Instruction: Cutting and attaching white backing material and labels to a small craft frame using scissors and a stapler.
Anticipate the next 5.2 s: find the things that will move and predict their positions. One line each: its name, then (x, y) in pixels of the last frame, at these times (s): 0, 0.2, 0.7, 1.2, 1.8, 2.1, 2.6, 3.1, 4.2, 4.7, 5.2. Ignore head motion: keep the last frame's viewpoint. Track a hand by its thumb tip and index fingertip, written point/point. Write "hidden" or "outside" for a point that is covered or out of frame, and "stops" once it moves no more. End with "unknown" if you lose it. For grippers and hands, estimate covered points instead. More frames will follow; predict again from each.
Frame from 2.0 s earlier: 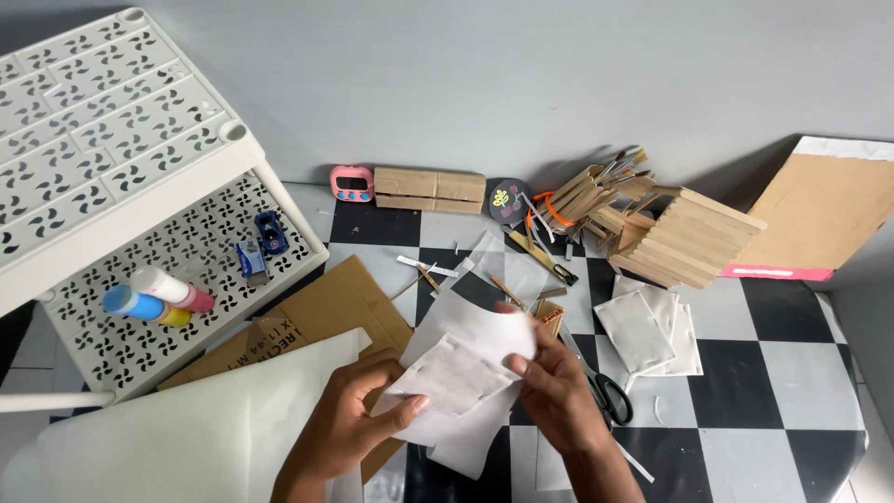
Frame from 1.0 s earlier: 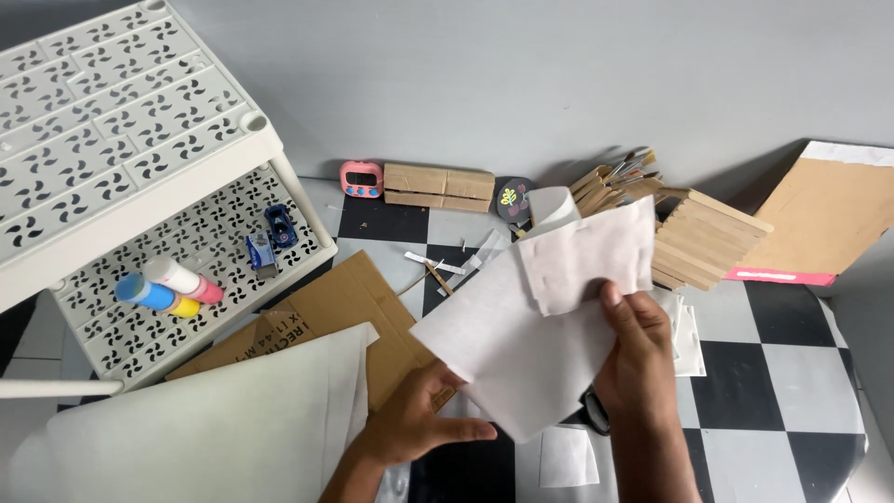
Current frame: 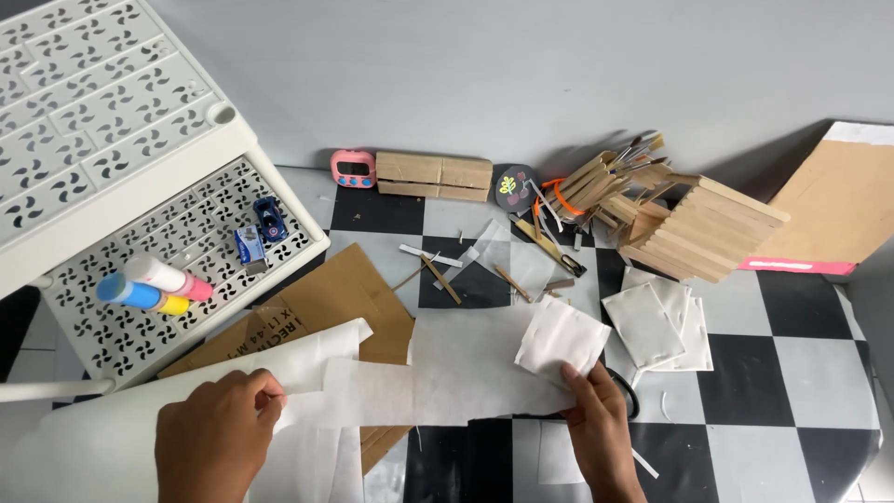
small white square craft frame with printed label: (562, 342) (542, 366) (582, 359) (555, 372) (522, 371) (517, 364) (528, 371) (518, 404) (531, 366) stops
cut piece of white backing material: (461, 366) (463, 378) (484, 362) (479, 356) (478, 356) (465, 348) (465, 360) (469, 403) (480, 403) stops
left hand: (271, 401)/(267, 417) (358, 372)/(342, 326) (494, 433)/(493, 360) (501, 422)/(531, 365) (518, 393)/(520, 368) (504, 376)/(496, 358) (519, 390)/(509, 369) (518, 404)/(520, 309) (504, 376)/(489, 352) stops
right hand: (572, 372)/(554, 353) (557, 393)/(537, 381) (603, 384)/(580, 374) (572, 362)/(578, 339) (585, 355)/(579, 340) (556, 370)/(575, 325) (558, 381)/(577, 344) (552, 402)/(564, 349) (565, 377)/(571, 351) (561, 373)/(567, 349) (561, 377)/(565, 355)

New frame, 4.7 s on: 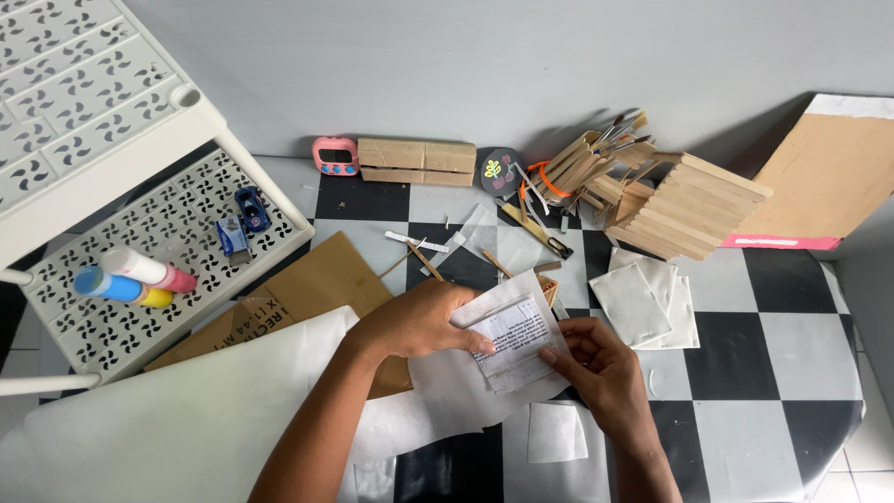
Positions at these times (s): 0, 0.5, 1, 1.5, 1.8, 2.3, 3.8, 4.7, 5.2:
small white square craft frame with printed label: (513, 347) (513, 345) (511, 348) (508, 370) (506, 382) (505, 381) (508, 372) stops
cut piece of white backing material: (461, 384) (461, 384) (461, 386) (453, 394) (451, 403) stops
left hand: (486, 354)/(470, 333) (486, 353)/(470, 333) (485, 355)/(479, 331) (484, 373)/(463, 353) (483, 383)/(468, 361) (482, 382)/(474, 360) (488, 368)/(462, 360) (487, 366)/(465, 355) (485, 366)/(474, 355)
right hand: (545, 354)/(551, 330) (546, 358)/(549, 336) (543, 361)/(545, 341) (537, 358)/(542, 334) (530, 359)/(532, 340) (529, 371)/(531, 342) (532, 359)/(534, 330) stops

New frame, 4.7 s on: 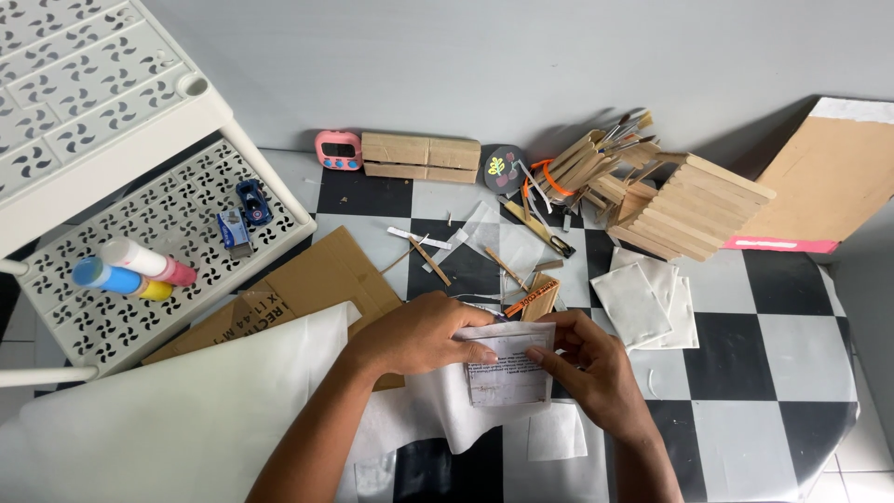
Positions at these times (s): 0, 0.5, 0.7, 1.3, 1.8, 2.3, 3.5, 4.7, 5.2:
small white square craft frame with printed label: (506, 370) (505, 371) (506, 370) (509, 367) (503, 381) (499, 376) (511, 351) (514, 347) (512, 344)
cut piece of white backing material: (453, 400) (452, 400) (452, 400) (446, 404) (444, 404) (439, 403) (477, 396) (479, 397) (484, 401)
left hand: (490, 364)/(467, 354) (488, 364)/(476, 354) (490, 366)/(469, 357) (495, 343)/(498, 322) (489, 357)/(492, 349) (482, 353)/(485, 345) (485, 345)/(485, 339) (487, 340)/(490, 333) (485, 362)/(490, 328)
right hand: (530, 358)/(533, 329) (530, 355)/(532, 332) (530, 355)/(532, 332) (543, 335)/(545, 323) (557, 354)/(547, 344) (535, 348)/(536, 337) (522, 354)/(528, 323) (524, 349)/(528, 324) (525, 353)/(540, 300)

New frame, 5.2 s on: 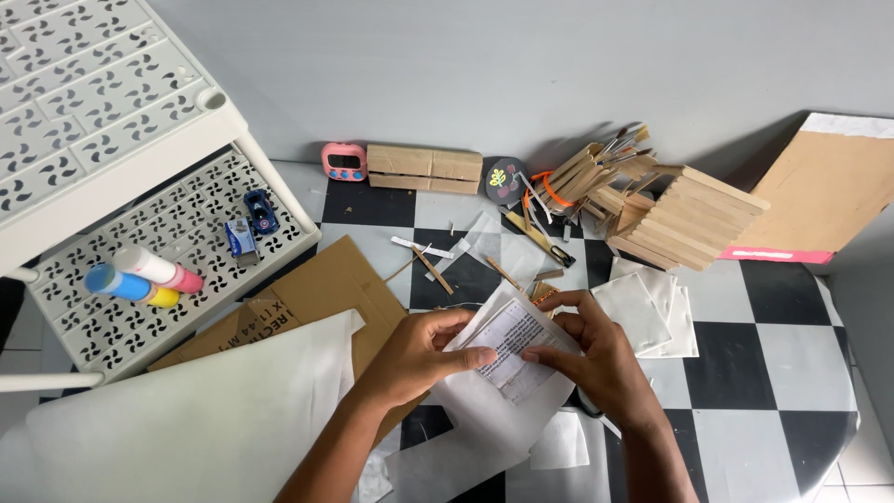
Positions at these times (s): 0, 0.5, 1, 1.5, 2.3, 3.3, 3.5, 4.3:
small white square craft frame with printed label: (514, 349) (513, 353) (512, 353) (513, 347) (512, 351) (522, 362) (532, 353) (524, 349)
cut piece of white backing material: (486, 405) (484, 406) (484, 407) (487, 402) (490, 393) (467, 408) (470, 395) (460, 303)
left hand: (488, 366)/(492, 333) (476, 350)/(483, 343) (474, 353)/(485, 338) (479, 348)/(482, 318) (484, 340)/(482, 329) (509, 346)/(511, 340) (498, 348)/(492, 339) (374, 315)/(393, 321)
right hand: (527, 358)/(541, 306) (528, 360)/(533, 321) (525, 361)/(528, 325) (536, 338)/(549, 298) (534, 342)/(553, 307) (537, 347)/(539, 336) (560, 335)/(559, 327) (557, 333)/(562, 326)

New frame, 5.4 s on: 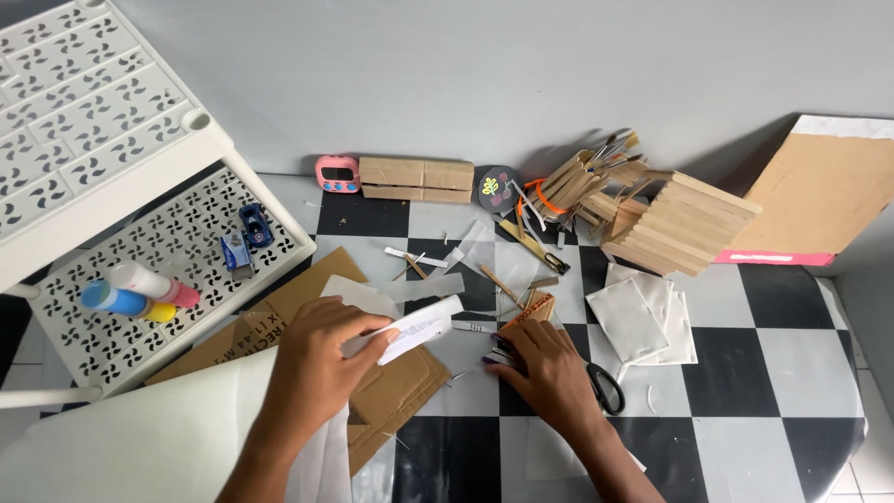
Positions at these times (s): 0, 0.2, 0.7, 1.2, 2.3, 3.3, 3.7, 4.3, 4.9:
small white square craft frame with printed label: (416, 333) (452, 313) (504, 319) hidden hidden hidden hidden hidden hidden
cut piece of white backing material: (405, 310) (396, 298) (446, 319) (458, 319) (451, 314) (462, 337) (461, 336) (447, 322) (443, 320)
small purple stapler: (500, 354) (515, 344) (551, 369) (560, 365) (506, 387) (515, 392) (511, 391) (503, 384) (536, 392)
left hand: (390, 338)/(390, 327) (422, 339)/(429, 327) (478, 360)/(487, 355) (517, 428)/(493, 441) (478, 361)/(459, 342) (489, 383)/(475, 358) (484, 381)/(464, 355) (476, 365)/(460, 350) (446, 381)/(441, 378)
right hand: (486, 365)/(502, 336) (509, 361)/(517, 339) (514, 351)/(521, 381) (526, 344)/(534, 377) (515, 386)/(492, 363) (518, 389)/(504, 370) (510, 387)/(505, 376) (508, 364)/(487, 367) (499, 382)/(518, 363)

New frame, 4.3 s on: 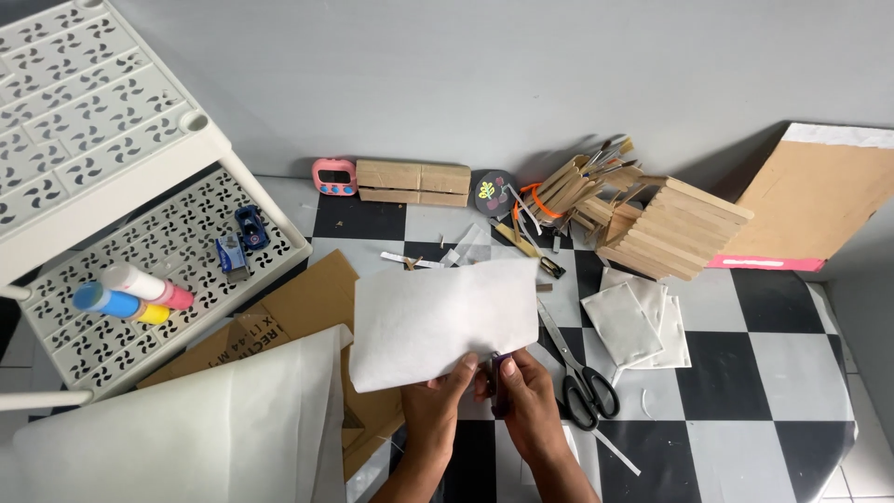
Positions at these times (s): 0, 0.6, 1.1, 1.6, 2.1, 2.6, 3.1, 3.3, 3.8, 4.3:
cut piece of white backing material: (444, 321) (440, 319) (461, 323) (477, 327) (490, 326) (502, 317) (514, 303) (519, 301) (517, 306) (497, 311)
small purple stapler: (500, 383) (533, 390) (522, 378) (536, 375) (548, 366) (554, 363) (581, 340) (597, 342) (534, 366) (539, 364)
left hand: (473, 363)/(457, 349) (443, 380)/(437, 377) (451, 374)/(457, 358) (471, 378)/(471, 375) (459, 346)/(464, 337) (484, 364)/(481, 352) (473, 362)/(462, 338) (469, 359)/(461, 340) (476, 365)/(468, 342) (473, 358)/(469, 342)
right hand: (505, 363)/(484, 365) (496, 380)/(515, 362) (489, 379)/(498, 362) (503, 377)/(509, 375) (515, 361)/(519, 361) (523, 351)/(526, 355) (557, 327)/(560, 334) (574, 328)/(586, 323) (497, 357)/(501, 345) (504, 356)/(517, 358)

